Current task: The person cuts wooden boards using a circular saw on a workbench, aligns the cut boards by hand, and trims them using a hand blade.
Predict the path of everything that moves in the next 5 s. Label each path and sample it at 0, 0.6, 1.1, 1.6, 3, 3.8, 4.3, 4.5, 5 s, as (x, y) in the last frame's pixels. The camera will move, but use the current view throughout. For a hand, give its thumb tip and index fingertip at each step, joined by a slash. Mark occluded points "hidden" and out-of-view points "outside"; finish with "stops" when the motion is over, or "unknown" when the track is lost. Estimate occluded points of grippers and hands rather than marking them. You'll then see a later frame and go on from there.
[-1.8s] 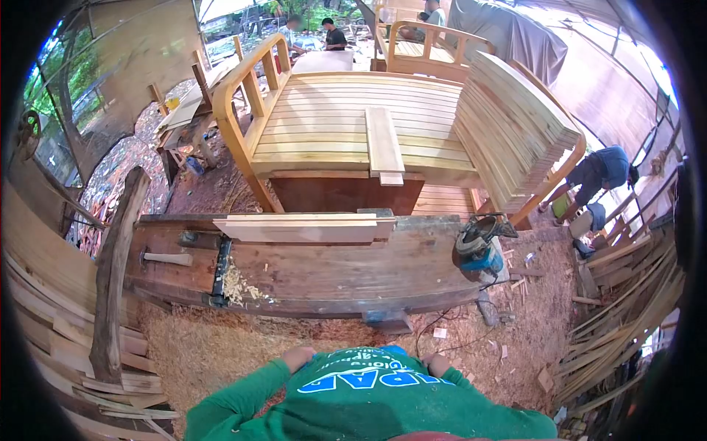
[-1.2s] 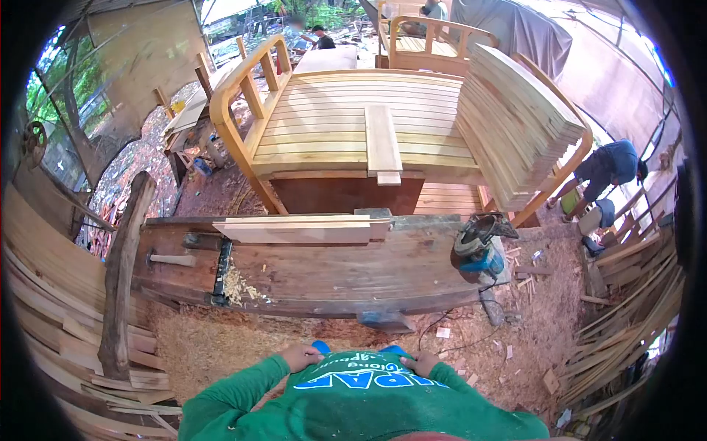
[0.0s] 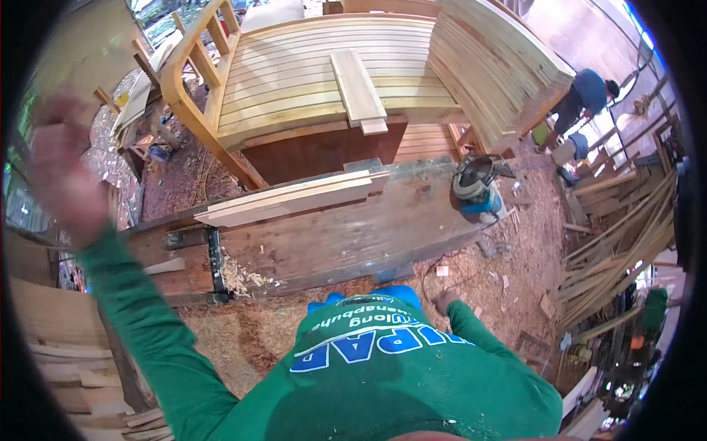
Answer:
right hand: (431, 298)/(435, 303) (427, 302)/(432, 307) (431, 280)/(435, 285) (431, 271)/(435, 275) (389, 263)/(394, 264) (408, 257)/(412, 263) (407, 258)/(410, 263) (402, 265)/(407, 268) (403, 258)/(407, 261)

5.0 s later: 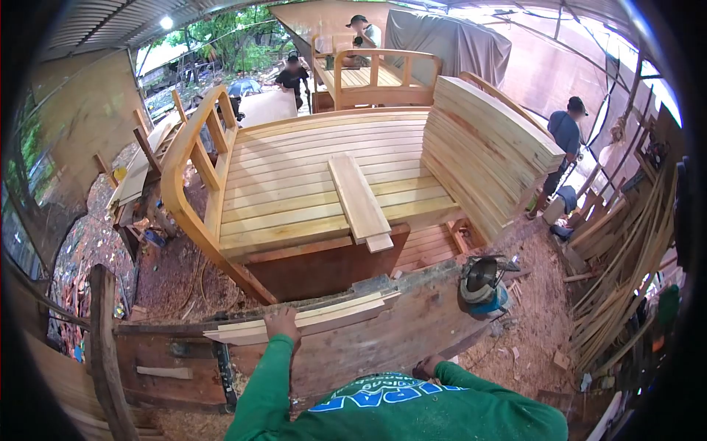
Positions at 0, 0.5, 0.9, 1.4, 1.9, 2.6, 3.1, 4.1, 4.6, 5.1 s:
bundle of pale cut wooden boards: (306, 320) (306, 320) (305, 319) (308, 320) (310, 320) (320, 318) (321, 315) (323, 301) (312, 303) (320, 297)
dark steel hand saw blade: hidden hidden hidden hidden hidden hidden (356, 289) (342, 183) (342, 183) (341, 170)
left hand: (299, 329)/(294, 313) (299, 329)/(296, 313) (297, 328)/(296, 314) (297, 331)/(295, 313) (298, 329)/(297, 312) (298, 328)/(297, 313) (320, 302)/(310, 288) (335, 316)/(339, 295) stops
right hand: (418, 366)/(422, 367) (416, 370)/(420, 370) (412, 366)/(415, 367) (409, 330)/(413, 329) (386, 299)/(386, 294) (409, 297)/(408, 292) (390, 303)/(385, 298) (378, 215)/(384, 214) (350, 204)/(368, 196) (343, 204)/(353, 196)

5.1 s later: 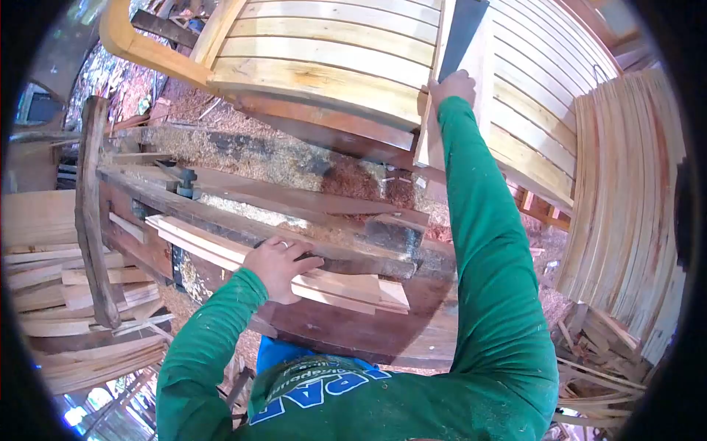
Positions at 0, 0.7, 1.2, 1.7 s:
bundle of pale cut wooden boards: (276, 270) (271, 270) (272, 287) outside
dark steel hand saw blade: (463, 31) (473, 7) (658, 136) hidden
left hand: (295, 294)/(319, 262) (294, 296)/(317, 263) (297, 299)/(317, 266) (314, 300)/(292, 272)
right hand: (434, 82)/(458, 79) (464, 58)/(473, 53) (517, 155)/(526, 144) outside

